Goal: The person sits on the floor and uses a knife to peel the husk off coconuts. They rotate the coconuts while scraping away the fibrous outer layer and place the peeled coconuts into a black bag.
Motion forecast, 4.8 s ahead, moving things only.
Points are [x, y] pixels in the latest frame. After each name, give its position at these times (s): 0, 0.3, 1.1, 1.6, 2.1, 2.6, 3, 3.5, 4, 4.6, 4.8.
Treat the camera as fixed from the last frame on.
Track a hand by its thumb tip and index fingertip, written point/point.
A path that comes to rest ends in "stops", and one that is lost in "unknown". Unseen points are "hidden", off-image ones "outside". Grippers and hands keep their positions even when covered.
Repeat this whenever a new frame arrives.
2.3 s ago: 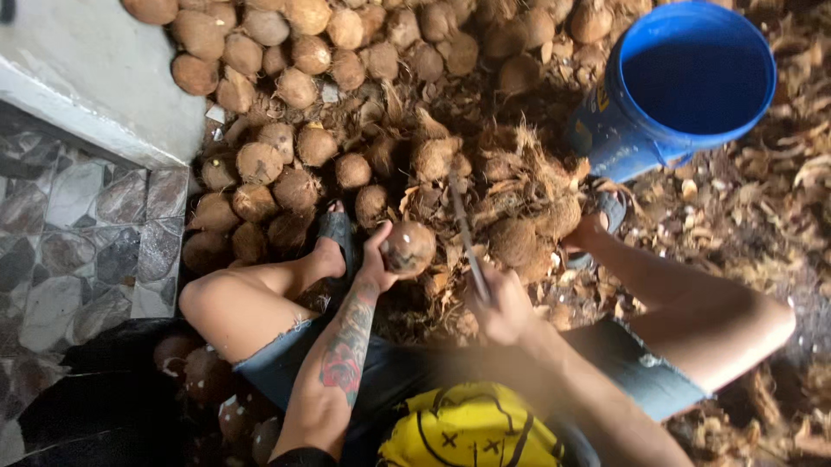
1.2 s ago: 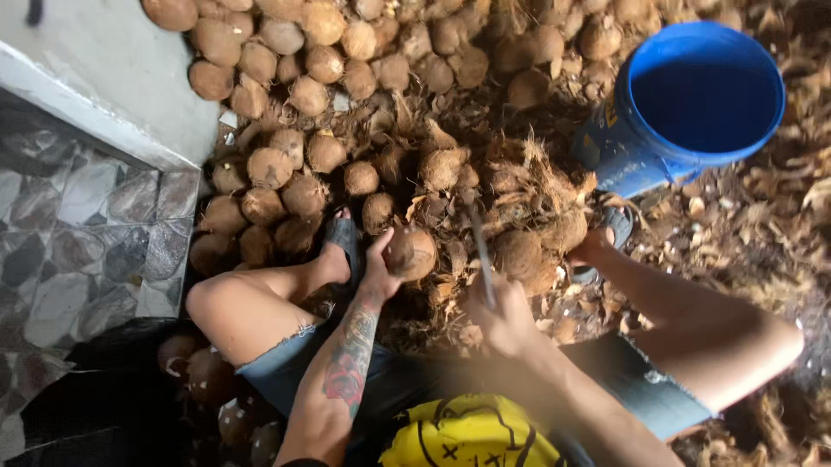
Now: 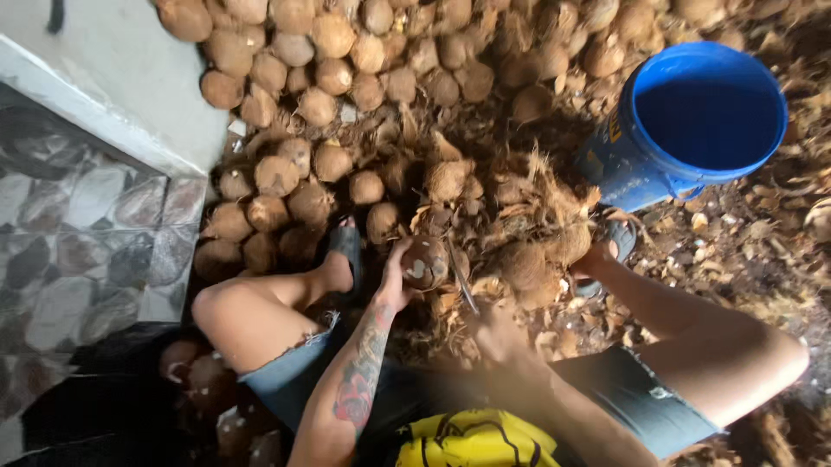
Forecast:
curved knife: [461, 279] [463, 280] [469, 284] hidden hidden hidden [516, 283] [492, 273] [499, 245] [442, 290] [445, 291]
peeled coconut with white spots: [425, 262] [419, 251] [417, 253] [417, 248] [410, 245] [407, 253] [412, 256] [411, 254] [421, 266] [409, 252] [407, 251]
left hand: [418, 236]/[420, 243] [406, 235]/[418, 239] [394, 237]/[411, 236] [390, 235]/[403, 228] [388, 233]/[403, 234] [382, 235]/[401, 240] [394, 234]/[402, 251] [390, 234]/[408, 241] [407, 239]/[421, 245] [385, 233]/[404, 235] [382, 237]/[400, 237]
right hand: [462, 330]/[463, 327] [511, 319]/[487, 300] [464, 324]/[463, 336] [466, 310]/[467, 317] [461, 311]/[467, 312] [472, 321]/[477, 333] [460, 329]/[461, 321] [468, 327]/[461, 314] [472, 323]/[470, 323] [452, 356]/[452, 333] [457, 333]/[466, 329]

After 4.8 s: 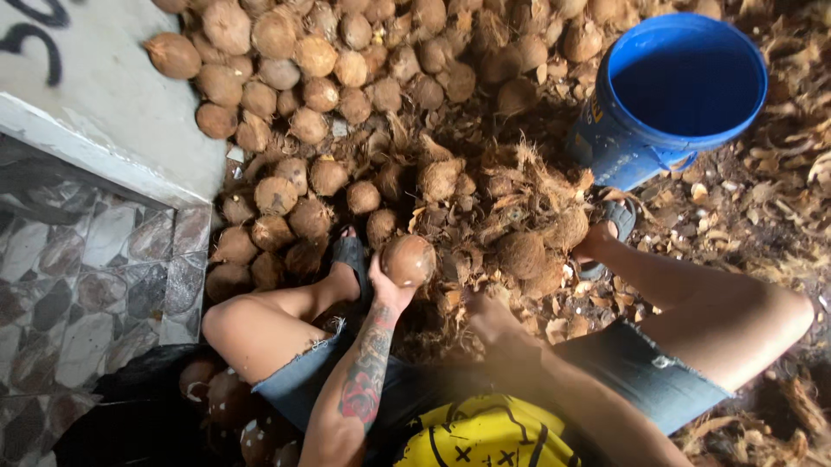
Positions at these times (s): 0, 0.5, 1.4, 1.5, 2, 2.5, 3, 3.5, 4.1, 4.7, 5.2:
curved knife: [445, 291] [452, 292] [476, 284] [510, 308] [475, 259] [449, 295] [470, 276] [450, 284] [461, 277] [472, 269] [464, 277]
peeled coconut with white spots: [408, 259] [414, 265] [411, 254] [412, 260] [417, 271] [420, 273] [423, 267] [422, 264] [417, 257] [413, 258] [411, 265]
left hand: [381, 249]/[400, 247] [388, 251]/[403, 246] [385, 245]/[405, 245] [383, 246]/[404, 246] [401, 251]/[414, 250] [412, 251]/[416, 261] [423, 246]/[425, 253] [404, 241]/[415, 249] [396, 238]/[411, 243] [391, 239]/[409, 239] [387, 250]/[406, 244]
right hand: [464, 332]/[474, 328] [469, 343]/[472, 336] [480, 335]/[470, 334] [473, 330]/[461, 322] [482, 333]/[479, 327] [470, 344]/[471, 314] [481, 334]/[486, 328] [489, 342]/[494, 333] [460, 317]/[478, 303] [487, 315]/[486, 316] [483, 340]/[484, 328]

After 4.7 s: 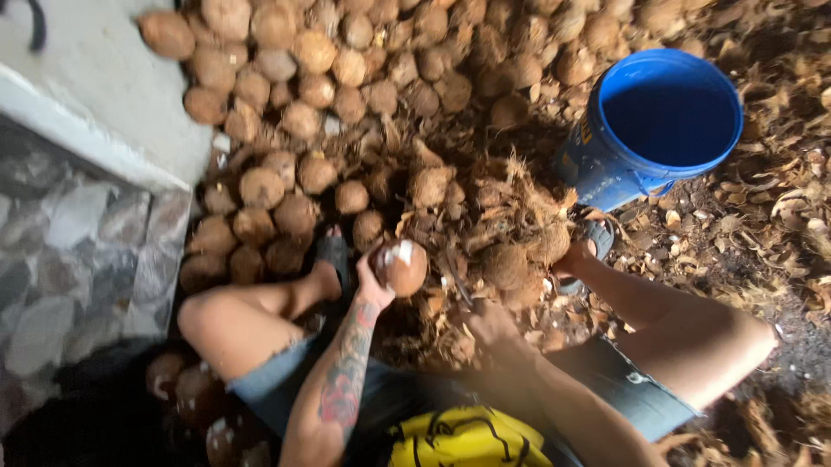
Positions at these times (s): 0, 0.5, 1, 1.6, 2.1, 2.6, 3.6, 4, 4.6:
curved knife: [458, 283] [449, 290] [442, 296] [449, 287] [457, 290] [457, 290] [468, 269] [473, 228] [468, 218]
peeled coconut with white spots: [400, 267] [398, 275] [402, 282] [400, 275] [405, 278] [405, 271] [409, 281] stops
left hand: [380, 247]/[398, 248] [376, 258]/[394, 253] [391, 262]/[404, 266] [372, 258]/[390, 262] [383, 252]/[398, 261] [380, 255]/[405, 260] [401, 253]/[409, 265] [400, 262]/[404, 278] [395, 258]/[404, 270]
right hand: [470, 329]/[469, 329] [463, 354]/[465, 342] [456, 355]/[463, 343] [461, 345]/[461, 339] [475, 351]/[471, 336] [452, 338]/[458, 339] [464, 322]/[479, 316] [479, 272]/[493, 254] [471, 260]/[479, 244]

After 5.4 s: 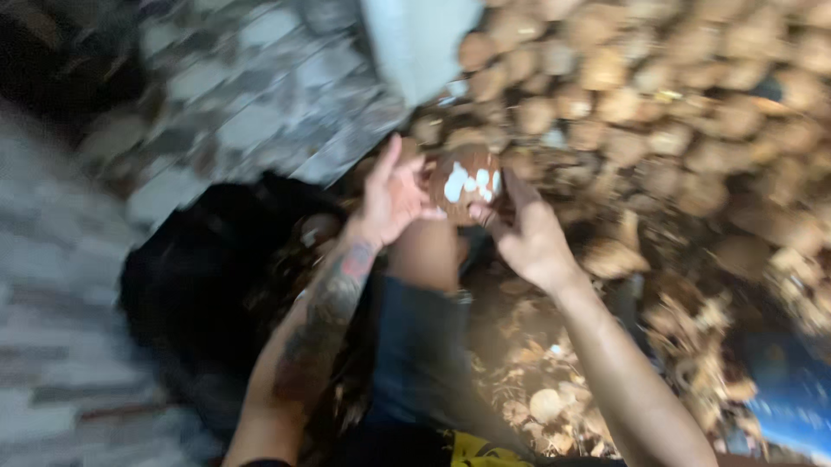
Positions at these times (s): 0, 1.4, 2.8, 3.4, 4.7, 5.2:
peeled coconut with white spots: [465, 184] [276, 285] hidden hidden hidden hidden
large oval brown coconut: [467, 150] [467, 150] [460, 146] [451, 150] [631, 251] [589, 295]
fibrous brown coconut: [407, 197] [407, 197] [400, 192] [399, 202] [547, 228] [549, 241]
left hand: [395, 144]/[447, 158] [221, 277]/[268, 268] [408, 168]/[391, 164] [411, 219]/[402, 188] [556, 247]/[553, 218] [540, 246]/[543, 229]
right hand: [462, 214]/[485, 176] [278, 302]/[292, 292] [461, 163]/[475, 131] [444, 170]/[444, 136] [621, 288]/[630, 240] [562, 326]/[563, 293]

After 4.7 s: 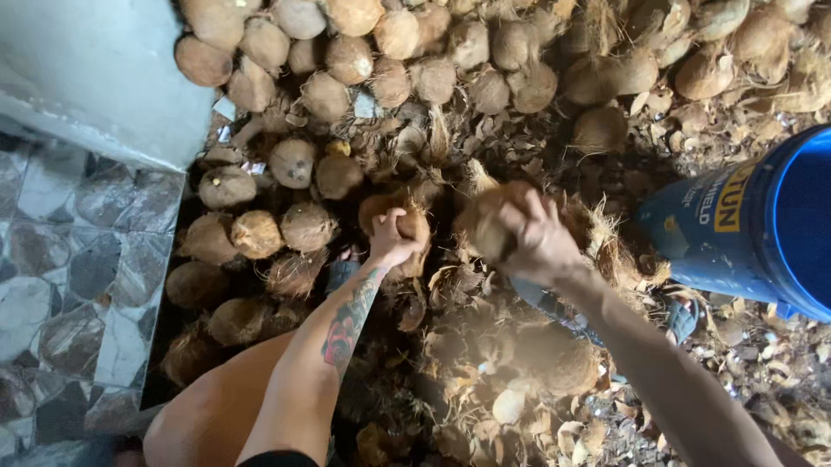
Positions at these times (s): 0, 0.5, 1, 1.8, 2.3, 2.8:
large oval brown coconut: [496, 223] [485, 288] [510, 349] stops
fibrous brown coconut: [408, 233] [417, 250] stops
round grayish-brown coconut: [293, 162] [293, 162] [293, 162] [292, 173] [357, 246] [404, 346]
round brown coconut: [338, 175] [338, 175] [338, 175] [333, 180] [481, 250] [561, 415]
left hand: [427, 252]/[408, 218] [411, 261]/[405, 235] [307, 235]/[301, 235] [309, 163]/[278, 149] [374, 266]/[351, 220] [438, 362]/[394, 326]
right hand: [506, 276]/[486, 219] [475, 348]/[458, 309] [427, 314]/[434, 287] [317, 209]/[317, 162] [470, 292]/[482, 225] [538, 433]/[562, 380]

